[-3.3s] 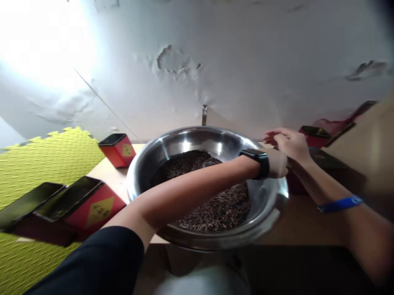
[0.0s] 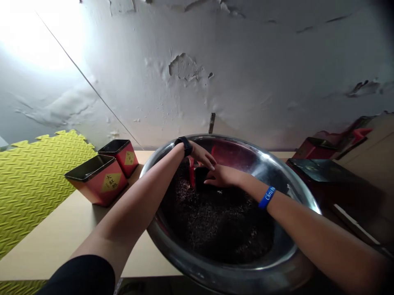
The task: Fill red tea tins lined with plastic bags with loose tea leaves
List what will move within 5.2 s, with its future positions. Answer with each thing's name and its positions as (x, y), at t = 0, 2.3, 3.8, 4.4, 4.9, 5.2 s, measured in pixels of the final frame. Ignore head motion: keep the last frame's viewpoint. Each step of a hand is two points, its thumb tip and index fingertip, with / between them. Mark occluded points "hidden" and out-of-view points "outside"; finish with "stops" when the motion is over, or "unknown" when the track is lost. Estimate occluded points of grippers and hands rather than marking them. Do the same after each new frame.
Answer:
red tea tin: (200, 175) (218, 175) (212, 177) (220, 170) stops
clear plastic liner bag: hidden hidden (214, 161) (222, 153) (223, 155) (220, 154)
right hand: (207, 182)/(207, 182) (222, 169)/(218, 167) (229, 157)/(225, 156) (230, 156)/(234, 150) (241, 167)/(238, 165) (233, 173)/(234, 171)

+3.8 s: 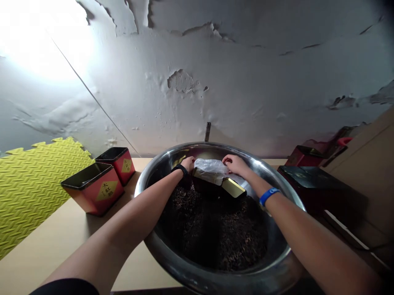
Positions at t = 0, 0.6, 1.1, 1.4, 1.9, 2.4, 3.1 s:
red tea tin: (208, 184) (215, 177) stops
clear plastic liner bag: (211, 168) (218, 160) (218, 163) (215, 162) (214, 161) (219, 163) (208, 161)
left hand: (197, 165)/(198, 165) (207, 176)/(204, 163) (203, 165)/(205, 166) (204, 170)/(201, 170) (206, 171)/(203, 173) (211, 171)/(208, 170) (197, 165)/(196, 167)
right hand: (224, 164)/(221, 164) (225, 163)/(229, 157) (235, 174)/(233, 173) (228, 180)/(229, 178) (218, 173)/(218, 165) (232, 174)/(231, 172) (223, 164)/(222, 165)

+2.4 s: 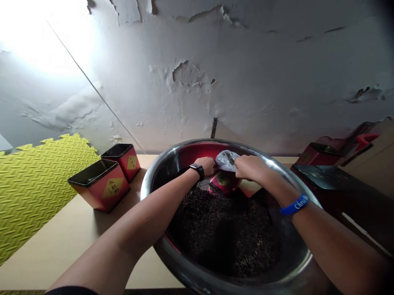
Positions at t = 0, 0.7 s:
clear plastic liner bag: (227, 161) (216, 159)
left hand: (219, 169)/(215, 169) (203, 163)/(203, 165)
right hand: (242, 173)/(241, 171) (232, 162)/(230, 164)

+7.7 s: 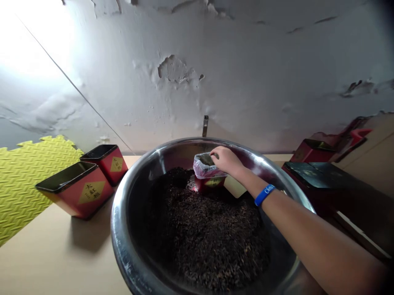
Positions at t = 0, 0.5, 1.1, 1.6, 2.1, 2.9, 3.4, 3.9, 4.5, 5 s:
clear plastic liner bag: (207, 166) (209, 165) (213, 165) (217, 168) (215, 177) (209, 165) (209, 169) (206, 177) (215, 163) (211, 170)
right hand: (213, 155)/(210, 156) (213, 150)/(213, 153) (197, 242)/(180, 210) (189, 223)/(181, 221) (207, 160)/(204, 159) (200, 220)/(193, 202) (197, 224)/(186, 217) (196, 167)/(193, 162) (186, 178)/(186, 181) (200, 239)/(186, 232)

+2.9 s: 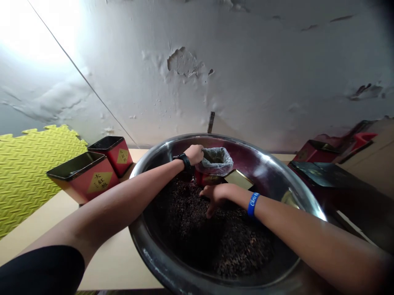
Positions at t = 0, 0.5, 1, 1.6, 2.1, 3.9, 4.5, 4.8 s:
clear plastic liner bag: (216, 161) (217, 164) (213, 172) (223, 159) (218, 165) (218, 164) (216, 169) (215, 169)
right hand: (208, 213)/(199, 196) (206, 216)/(194, 209) (209, 160)/(204, 156) (197, 171)/(196, 174) (209, 230)/(195, 223) (208, 241)/(192, 233) (207, 178)/(198, 173) (214, 160)/(210, 155)

